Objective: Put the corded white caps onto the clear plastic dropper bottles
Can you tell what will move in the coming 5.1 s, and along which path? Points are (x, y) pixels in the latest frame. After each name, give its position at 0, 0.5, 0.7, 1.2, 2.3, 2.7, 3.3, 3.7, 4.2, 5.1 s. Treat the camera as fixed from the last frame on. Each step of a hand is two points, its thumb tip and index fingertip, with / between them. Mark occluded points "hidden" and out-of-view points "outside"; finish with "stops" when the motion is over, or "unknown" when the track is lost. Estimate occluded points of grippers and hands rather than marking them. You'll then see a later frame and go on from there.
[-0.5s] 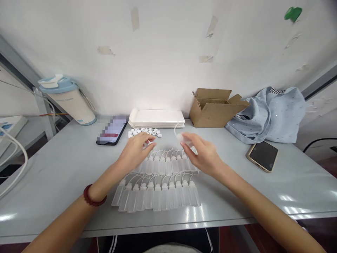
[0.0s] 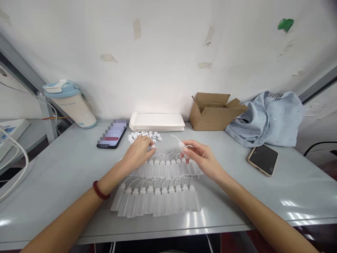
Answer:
clear plastic dropper bottle: (185, 150) (177, 162) (178, 164) (178, 164) (178, 165) (178, 165) (178, 165) (179, 166) (178, 163) (176, 166)
small white cap: (153, 145) (169, 160) (170, 161) (170, 163) (171, 165) (172, 164) (172, 165) (172, 166) (170, 163) (170, 167)
left hand: (156, 147)/(155, 149) (171, 162)/(172, 162) (172, 163)/(172, 165) (172, 165)/(173, 168) (172, 167)/(173, 169) (172, 164)/(173, 171) (172, 165)/(172, 173) (173, 170)/(175, 170) (170, 163)/(165, 178) (172, 167)/(163, 182)
right hand: (184, 149)/(179, 146) (178, 161)/(172, 161) (178, 160)/(174, 160) (178, 158)/(175, 160) (178, 157)/(178, 161) (178, 159)/(178, 162) (178, 159)/(178, 162) (179, 158)/(180, 164) (177, 165)/(173, 164) (181, 160)/(177, 168)

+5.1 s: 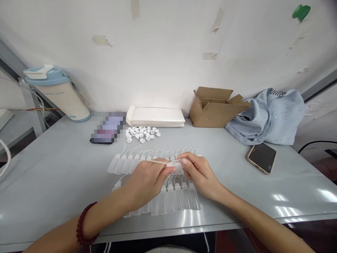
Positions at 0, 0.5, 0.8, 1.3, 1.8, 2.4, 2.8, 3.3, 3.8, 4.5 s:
clear plastic dropper bottle: (177, 165) (182, 154) (201, 132) (195, 133) stops
clear plastic dropper bottle: hidden hidden (203, 164) (203, 164) (203, 164) (203, 164) (208, 162) (199, 147) (182, 165) (177, 167)
small white cap: (171, 165) (174, 154) (195, 127) (190, 130) stops
small white cap: hidden hidden hidden hidden (140, 142) (147, 139) (150, 143) (161, 152) (171, 159) (172, 165)
left hand: (172, 165)/(162, 181) (160, 154)/(160, 152) (139, 139)/(143, 139) (142, 142)/(145, 142) (142, 144)/(144, 142) (149, 141)/(148, 140) (153, 144)/(150, 143) (164, 152)/(163, 154) (173, 160)/(175, 161) (171, 163)/(168, 176)
right hand: (182, 158)/(177, 166) (185, 147)/(192, 161) (198, 132)/(194, 131) (195, 135)/(195, 130) (199, 135)/(197, 129) (200, 156)/(203, 158) (204, 158)/(207, 161) (197, 140)/(192, 144) (181, 160)/(171, 164) (179, 166)/(173, 159)

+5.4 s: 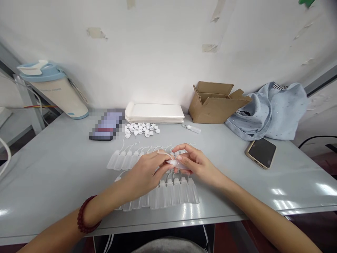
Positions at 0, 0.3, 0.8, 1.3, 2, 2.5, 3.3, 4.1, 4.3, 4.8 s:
clear plastic dropper bottle: (180, 164) (179, 165) (176, 157) (179, 158) (179, 160) (179, 163) (194, 134) (197, 132) stops
small white cap: (173, 162) (173, 162) (170, 156) (170, 158) (170, 159) (172, 164) (188, 132) (191, 130) stops
left hand: (171, 163)/(174, 167) (174, 163)/(177, 166) (171, 159)/(173, 157) (170, 156)/(165, 174) (172, 156)/(167, 176) (173, 168)/(164, 173) (146, 138)/(147, 140) (134, 132)/(133, 125) (140, 135)/(140, 129) (150, 136)/(147, 131)
right hand: (177, 155)/(173, 154) (177, 156)/(172, 154) (179, 153)/(174, 159) (180, 156)/(174, 158) (178, 163)/(173, 157) (177, 158)/(180, 169) (196, 132)/(197, 144) (196, 133)/(195, 131) (199, 132)/(198, 130) (199, 153)/(206, 159)

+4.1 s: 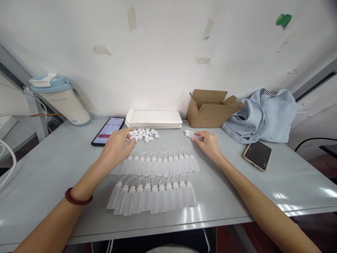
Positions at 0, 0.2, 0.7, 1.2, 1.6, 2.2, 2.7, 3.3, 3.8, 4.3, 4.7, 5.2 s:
clear plastic dropper bottle: (194, 164) (194, 164) (194, 164) (197, 163) (192, 154) (178, 174) (175, 166) (175, 161) (177, 160) (177, 160) (177, 161) (179, 163)
small white cap: hidden hidden (146, 139) (145, 143) (159, 152) (172, 163) (168, 160) (168, 160) (169, 161) (169, 160) (169, 161) (169, 163)
left hand: (134, 138)/(134, 131) (140, 140)/(140, 135) (149, 141)/(147, 137) (150, 142)/(150, 140) (161, 152)/(160, 151) (173, 163)/(172, 161) (170, 161)/(170, 158) (169, 163)/(172, 162) (170, 161)/(170, 171) (170, 159)/(168, 173) (170, 164)/(171, 166) (170, 163)/(164, 179)
right hand: (194, 138)/(193, 135) (197, 137)/(195, 135) (196, 157)/(204, 162) (197, 162)/(206, 167) (191, 155)/(193, 157) (180, 184)/(176, 180) (174, 173)/(171, 172) (179, 155)/(178, 166) (178, 158)/(172, 162) (179, 157)/(171, 161) (180, 157)/(172, 161) (180, 164)/(175, 162)

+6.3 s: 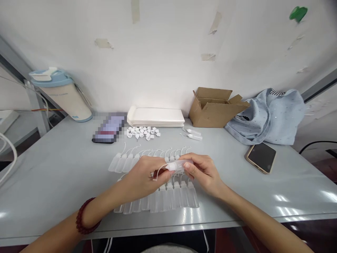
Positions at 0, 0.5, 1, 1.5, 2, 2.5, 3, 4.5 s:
clear plastic dropper bottle: (179, 165) (180, 165) (176, 167) (193, 139) (195, 140) (197, 137) stops
clear plastic dropper bottle: hidden hidden hidden (190, 163) (190, 163) (190, 163) (190, 163) (178, 162)
small white cap: (171, 167) (170, 165) (169, 169) (186, 135) (187, 137) (190, 135) stops
left hand: (173, 170)/(158, 180) (171, 165)/(157, 177) (169, 171)/(161, 178) (142, 141)/(148, 137) (144, 142)/(150, 139) (142, 145)/(151, 142) (145, 141)/(150, 142) (171, 162)/(172, 159)
right hand: (183, 162)/(177, 168) (182, 166)/(175, 162) (178, 160)/(175, 169) (192, 140)/(189, 134) (194, 141)/(190, 137) (199, 140)/(196, 137) (192, 154)/(195, 161) (179, 158)/(176, 170)

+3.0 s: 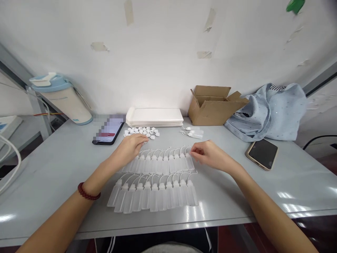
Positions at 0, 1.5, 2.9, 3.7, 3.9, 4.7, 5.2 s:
clear plastic dropper bottle: (190, 162) (177, 161) (180, 164) (178, 160) (175, 161) (178, 162) (178, 167)
small white cap: hidden (168, 159) (170, 162) (167, 160) (167, 161) (168, 161) (171, 169)
left hand: (144, 141)/(150, 142) (169, 161)/(171, 158) (171, 165)/(171, 164) (169, 159)/(166, 171) (168, 163)/(171, 165) (170, 159)/(164, 177) (173, 173)/(166, 180)
right hand: (192, 153)/(195, 159) (177, 157)/(175, 169) (177, 153)/(175, 162) (177, 163)/(173, 160) (178, 159)/(178, 168) (177, 166)/(172, 162) (179, 156)/(189, 172)

